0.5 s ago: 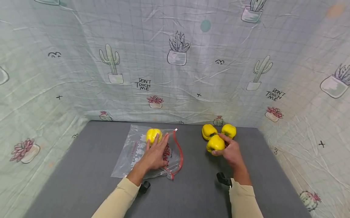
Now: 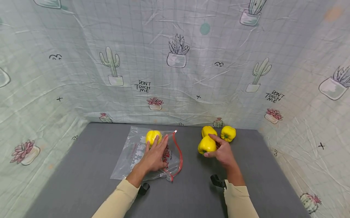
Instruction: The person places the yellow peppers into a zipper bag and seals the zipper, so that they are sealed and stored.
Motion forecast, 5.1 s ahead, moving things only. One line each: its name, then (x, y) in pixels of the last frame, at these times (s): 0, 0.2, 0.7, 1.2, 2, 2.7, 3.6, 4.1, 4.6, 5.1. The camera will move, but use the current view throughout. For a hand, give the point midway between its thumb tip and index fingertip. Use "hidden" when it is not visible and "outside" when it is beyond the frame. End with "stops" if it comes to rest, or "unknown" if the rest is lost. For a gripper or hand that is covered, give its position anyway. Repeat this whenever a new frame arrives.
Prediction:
yellow bell pepper: (207, 145) (203, 145) (195, 146) (187, 147) (175, 151) (174, 150) (172, 148) (171, 147) (169, 146) (168, 145)
right hand: (206, 145) (202, 145) (193, 146) (184, 147) (172, 152) (172, 151) (172, 148) (171, 150) (170, 146) (170, 147)

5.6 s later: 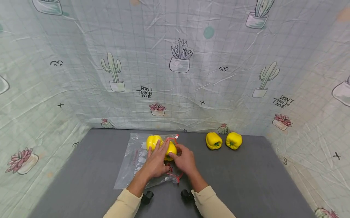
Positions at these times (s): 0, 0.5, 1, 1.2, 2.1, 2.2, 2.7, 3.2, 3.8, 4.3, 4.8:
yellow bell pepper: (154, 143) (152, 143) (150, 142) (148, 143) (140, 143) stops
yellow bell pepper: (170, 150) (167, 148) (165, 146) (163, 145) (154, 143) stops
right hand: (171, 150) (170, 148) (169, 151) (169, 149) (164, 155) (164, 155) (181, 142) (199, 134) (218, 135) (235, 135) (235, 137)

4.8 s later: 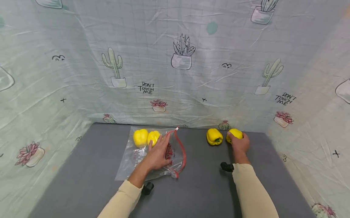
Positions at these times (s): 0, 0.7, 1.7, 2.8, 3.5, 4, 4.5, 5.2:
yellow bell pepper: (235, 136) (236, 135) (235, 130) (220, 134) (210, 141) (202, 147) (190, 153) (179, 153)
right hand: (235, 133) (237, 136) (236, 130) (221, 133) (211, 139) (202, 145) (191, 150) (180, 151)

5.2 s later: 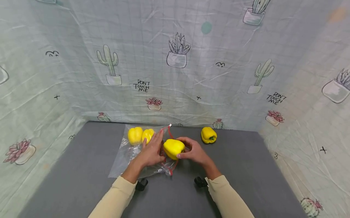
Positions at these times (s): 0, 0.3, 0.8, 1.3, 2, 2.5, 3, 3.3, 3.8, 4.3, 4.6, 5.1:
yellow bell pepper: (174, 148) (171, 150) (168, 153) (167, 153) (164, 152) (162, 151) (160, 151) (158, 152) (152, 152) (145, 151) (141, 151) (138, 152)
right hand: (175, 148) (172, 149) (168, 151) (169, 149) (167, 149) (165, 150) (162, 150) (160, 152) (158, 152) (157, 152) (157, 153) (160, 149)

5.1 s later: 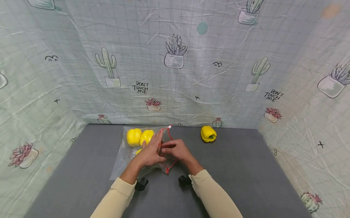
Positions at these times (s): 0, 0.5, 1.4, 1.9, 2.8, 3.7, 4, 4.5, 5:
yellow bell pepper: (208, 134) (208, 134) (208, 134) (208, 134) (207, 135) (203, 136) (201, 138) (196, 139) (192, 142)
right hand: (160, 149) (184, 131) (208, 126) (208, 132) (209, 136) (204, 136) (202, 137) (198, 139) (193, 141)

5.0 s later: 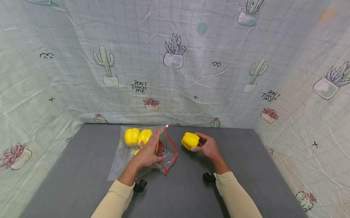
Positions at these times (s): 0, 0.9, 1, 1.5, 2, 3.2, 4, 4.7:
yellow bell pepper: (190, 141) (184, 146) (183, 146) (180, 147) (175, 149) (165, 151) (164, 152) (162, 152)
right hand: (192, 141) (185, 146) (185, 146) (181, 147) (176, 149) (166, 150) (163, 152) (163, 149)

